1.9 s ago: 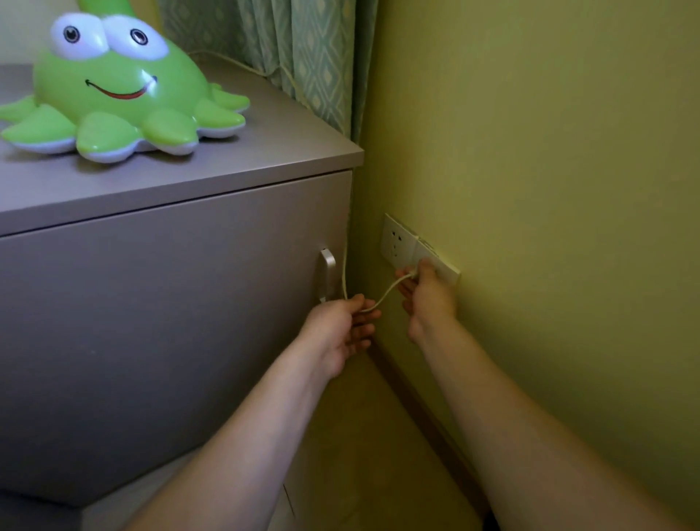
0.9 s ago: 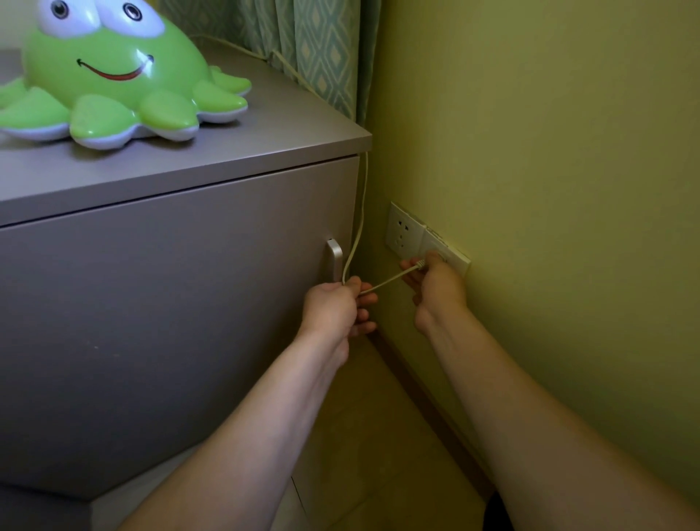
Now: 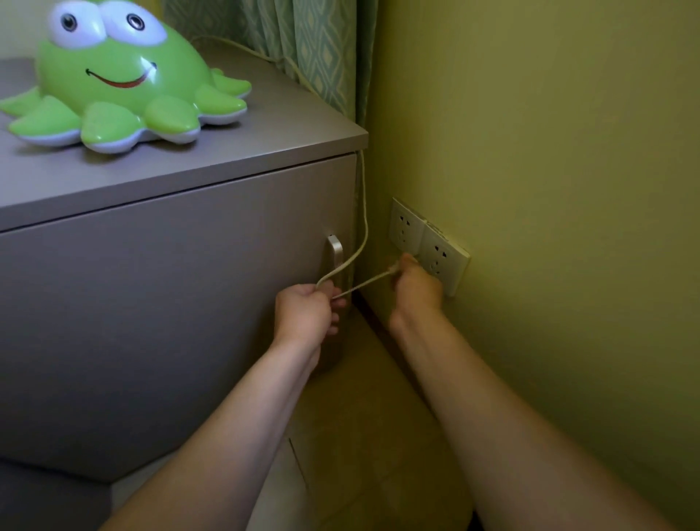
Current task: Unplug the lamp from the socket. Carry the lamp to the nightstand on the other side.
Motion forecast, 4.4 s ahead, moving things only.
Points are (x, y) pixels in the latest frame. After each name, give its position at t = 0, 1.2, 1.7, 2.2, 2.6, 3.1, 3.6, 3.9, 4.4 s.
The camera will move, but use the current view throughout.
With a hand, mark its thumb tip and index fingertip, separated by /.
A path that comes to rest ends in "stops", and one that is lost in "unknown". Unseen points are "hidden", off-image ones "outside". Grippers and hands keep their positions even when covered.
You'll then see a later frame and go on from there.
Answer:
green octopus desk lamp: (114, 55) (114, 55) (114, 55) (114, 55) (163, 85) (152, 107) outside hidden hidden
white lamp plug with cord: (402, 267) hidden hidden hidden outside hidden hidden hidden hidden
left hand: (331, 281)/(345, 291) outside unknown

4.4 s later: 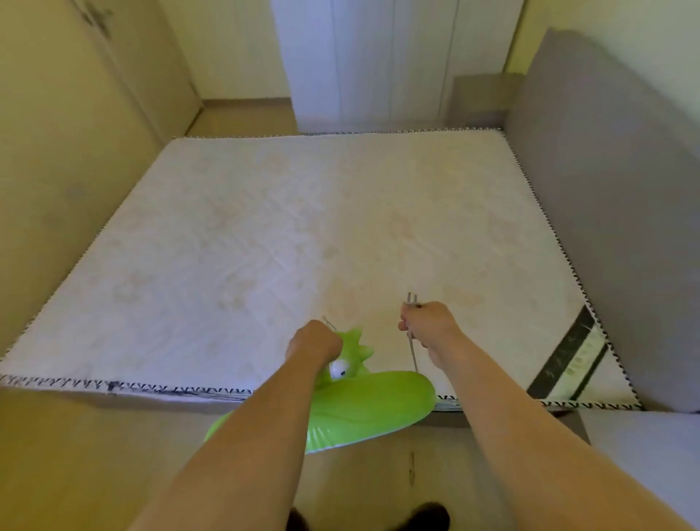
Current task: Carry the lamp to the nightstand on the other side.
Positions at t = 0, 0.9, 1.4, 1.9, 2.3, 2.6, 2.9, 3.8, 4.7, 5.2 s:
green octopus desk lamp: (341, 378) outside outside outside outside outside outside outside (88, 89) (138, 59)
white lamp plug with cord: (411, 303) outside outside outside outside outside outside outside (108, 59) (157, 33)
left hand: (328, 342)/(326, 343) outside outside outside outside outside outside outside (88, 72)/(93, 75) (140, 43)/(145, 47)
right hand: (405, 306)/(401, 318) outside outside outside outside outside outside outside (103, 58)/(105, 66) (155, 35)/(152, 36)

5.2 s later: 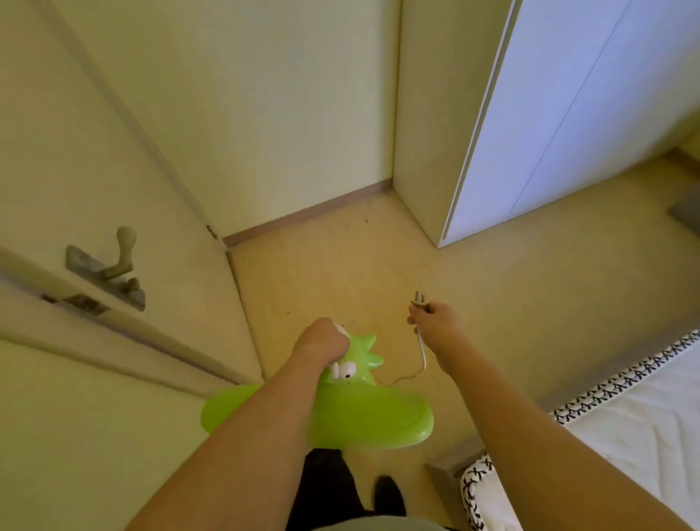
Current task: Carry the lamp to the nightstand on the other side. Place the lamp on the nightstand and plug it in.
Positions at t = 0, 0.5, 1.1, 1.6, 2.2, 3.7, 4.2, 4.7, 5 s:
green octopus desk lamp: (341, 381) (398, 256) (541, 185) (654, 121) outside outside outside outside outside
white lamp plug with cord: (420, 302) (507, 210) (662, 158) outside outside outside outside outside outside
left hand: (341, 338)/(332, 328) (419, 204)/(415, 200) (580, 128)/(578, 133) outside outside outside outside outside outside
right hand: (411, 308)/(408, 318) (498, 201)/(494, 210) (659, 145)/(649, 151) outside outside outside outside outside outside

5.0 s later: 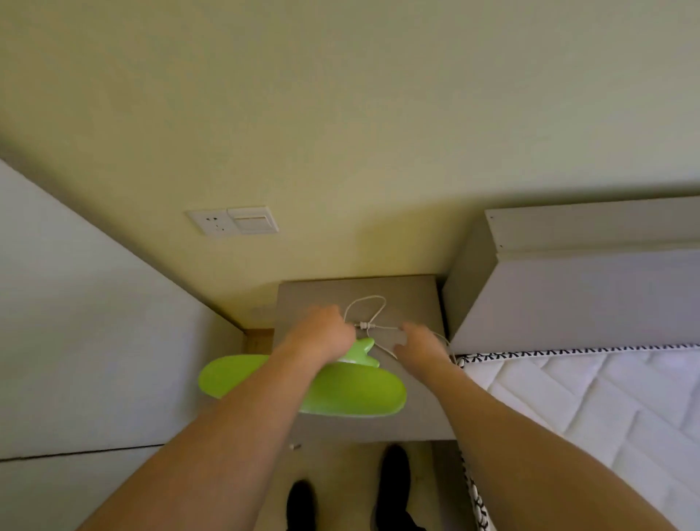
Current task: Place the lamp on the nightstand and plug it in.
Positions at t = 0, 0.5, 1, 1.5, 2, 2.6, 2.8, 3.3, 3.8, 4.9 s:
green octopus desk lamp: (334, 372) (334, 372) (334, 372) (334, 372) (338, 349) (341, 332) stops
white lamp plug with cord: (365, 325) (365, 325) (365, 325) hidden hidden (349, 314) (347, 311) (318, 315) (319, 319) (211, 338)
left hand: (343, 325)/(334, 321) (392, 456)/(413, 417) (380, 417)/(396, 397) (380, 370)/(378, 353) (367, 377)/(365, 358) (311, 340)/(311, 338) (298, 329)/(301, 323) (305, 327)/(299, 305) (319, 331)/(316, 316) (213, 345)/(218, 353)
right hand: (398, 346)/(402, 329) (436, 467)/(452, 429) (417, 404)/(426, 378) (405, 349)/(407, 328) (389, 337)/(390, 327) (372, 316)/(371, 309) (372, 316)/(371, 309) (349, 317)/(348, 313) (344, 321)/(343, 318) (263, 359)/(260, 339)

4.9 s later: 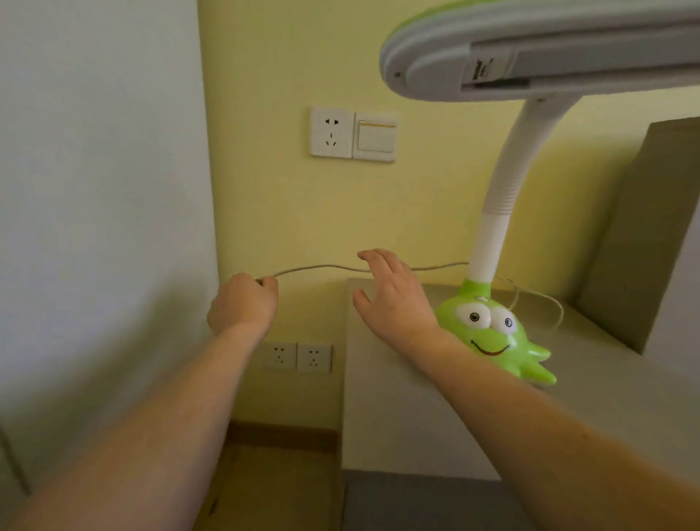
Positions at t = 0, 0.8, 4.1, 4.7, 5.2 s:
white lamp plug with cord: (254, 284) (237, 369) (276, 354) hidden hidden
left hand: (264, 277)/(261, 303) (256, 363)/(247, 369) (274, 360)/(278, 360) (310, 300)/(295, 296) (411, 282)/(387, 270)
right hand: (359, 289)/(361, 255) (304, 326)/(300, 307) (317, 340)/(322, 309) (352, 299)/(351, 279) (465, 301)/(469, 287)

